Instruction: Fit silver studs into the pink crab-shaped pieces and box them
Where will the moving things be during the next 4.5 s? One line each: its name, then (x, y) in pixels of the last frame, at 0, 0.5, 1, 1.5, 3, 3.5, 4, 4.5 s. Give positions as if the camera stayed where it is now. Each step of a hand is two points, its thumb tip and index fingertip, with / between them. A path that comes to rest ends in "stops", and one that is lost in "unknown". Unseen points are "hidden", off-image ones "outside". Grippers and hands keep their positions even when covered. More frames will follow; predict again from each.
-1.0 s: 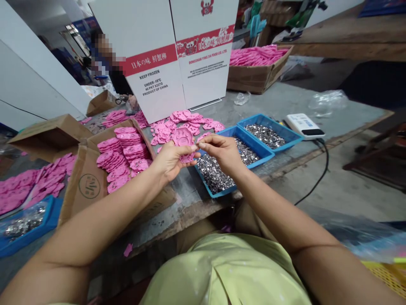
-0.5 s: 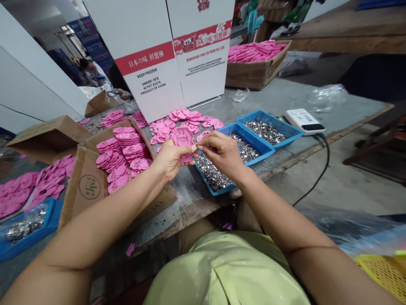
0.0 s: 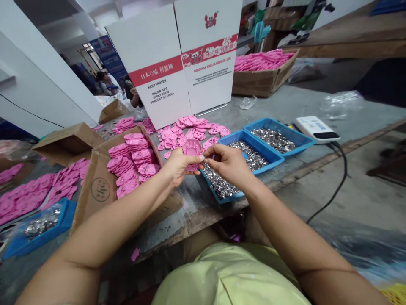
pink crab-shaped plastic piece: (192, 152) (191, 148) (198, 141) (200, 142) (200, 142) (191, 146) (192, 146) (193, 149)
small silver stud: (204, 158) (207, 152) (214, 146) (208, 147) hidden hidden hidden hidden
left hand: (208, 158)/(202, 155) (197, 144)/(199, 147) (208, 149)/(200, 128) (216, 156)/(200, 133) (214, 157)/(203, 132) (198, 152)/(196, 129) (196, 153)/(195, 132) (197, 155)/(196, 143)
right hand: (206, 161)/(204, 161) (206, 151)/(216, 153) (212, 146)/(220, 151) (206, 144)/(210, 153) (202, 146)/(209, 149) (207, 149)/(212, 150) (221, 175)/(216, 176) (219, 169)/(215, 169)

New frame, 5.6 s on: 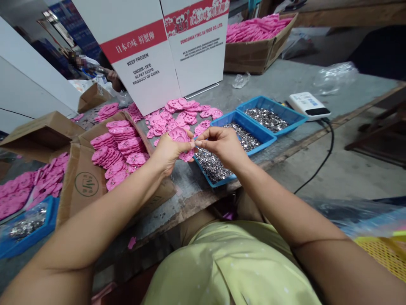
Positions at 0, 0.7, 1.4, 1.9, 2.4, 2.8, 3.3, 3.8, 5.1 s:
pink crab-shaped plastic piece: (182, 141) (181, 141) (182, 142) (181, 142) (181, 142) (191, 139) (197, 136) (195, 138) (192, 135)
small silver stud: (195, 142) (194, 136) (198, 140) (198, 137) (205, 136) (207, 131) (218, 133) (206, 138) (201, 135)
left hand: (207, 145)/(192, 137) (202, 143)/(189, 135) (204, 146)/(192, 137) (203, 145)/(191, 137) (200, 144)/(191, 137) (198, 134)/(197, 125) (221, 153)/(198, 126) (223, 154)/(196, 130) (218, 148)/(193, 127)
right hand: (188, 142)/(199, 144) (193, 132)/(201, 137) (196, 141)/(201, 139) (206, 140)/(200, 140) (207, 140)/(209, 137) (205, 131)/(213, 133) (221, 129)/(229, 135) (205, 136)/(210, 141) (201, 137)/(208, 142)

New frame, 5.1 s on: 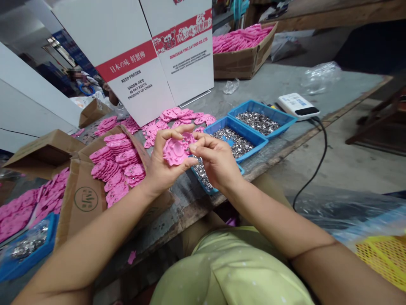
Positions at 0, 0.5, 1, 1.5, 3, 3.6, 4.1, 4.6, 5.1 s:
pink crab-shaped plastic piece: (179, 149) (179, 148) (179, 148) (179, 148) (175, 149) (176, 149) (173, 148) (170, 149) (169, 148)
small silver stud: hidden hidden hidden hidden hidden hidden (194, 145) (185, 149) (184, 152)
left hand: (204, 160)/(180, 141) (201, 163)/(180, 140) (204, 159)/(180, 139) (200, 167)/(181, 141) (180, 154)/(182, 142) (179, 152)/(184, 142) (189, 155)/(184, 146) (192, 154)/(184, 149) (189, 154)/(184, 150)
right hand: (189, 149)/(196, 153) (189, 149)/(197, 154) (188, 149)/(198, 154) (185, 149)/(196, 151) (230, 145)/(228, 145) (231, 139)/(227, 139) (190, 144)/(197, 145) (184, 147)/(188, 152) (185, 149)/(185, 153)

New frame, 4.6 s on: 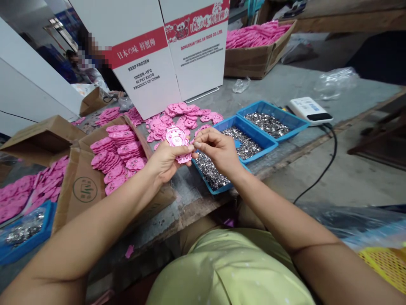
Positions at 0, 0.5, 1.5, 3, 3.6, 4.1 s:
pink crab-shaped plastic piece: (178, 143) (178, 142) (176, 138) (192, 137) stops
left hand: (202, 151)/(193, 145) (198, 150)/(193, 146) (200, 149)/(187, 141) (205, 154)/(201, 129) (209, 154)/(192, 119) (203, 154)/(190, 121)
right hand: (193, 143)/(196, 149) (194, 145)/(193, 149) (188, 144)/(197, 149) (197, 141)/(201, 144) (197, 141)/(207, 145) (196, 142)/(207, 146)

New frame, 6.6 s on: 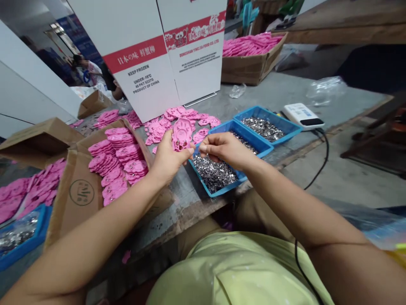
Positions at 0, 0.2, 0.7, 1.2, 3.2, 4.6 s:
pink crab-shaped plastic piece: (182, 136) (182, 136) (174, 134) (183, 133) (182, 136) (182, 129)
small silver stud: (199, 150) (193, 149) (188, 146) (189, 140) hidden hidden
left hand: (199, 150)/(185, 136) (198, 150)/(182, 137) (193, 146)/(175, 129) (189, 154)/(188, 128) (193, 147)/(187, 133) (192, 135)/(185, 125)
right hand: (192, 149)/(204, 155) (185, 151)/(201, 155) (181, 142)/(197, 150) (190, 138)/(196, 143) unknown

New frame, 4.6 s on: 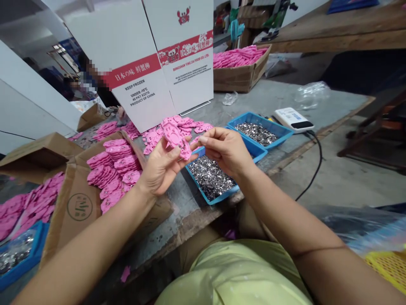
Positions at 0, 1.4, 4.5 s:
left hand: (186, 146)/(180, 136) (182, 155)/(176, 127) (163, 147)/(152, 128)
right hand: (196, 138)/(205, 144) (191, 140)/(195, 141) unknown

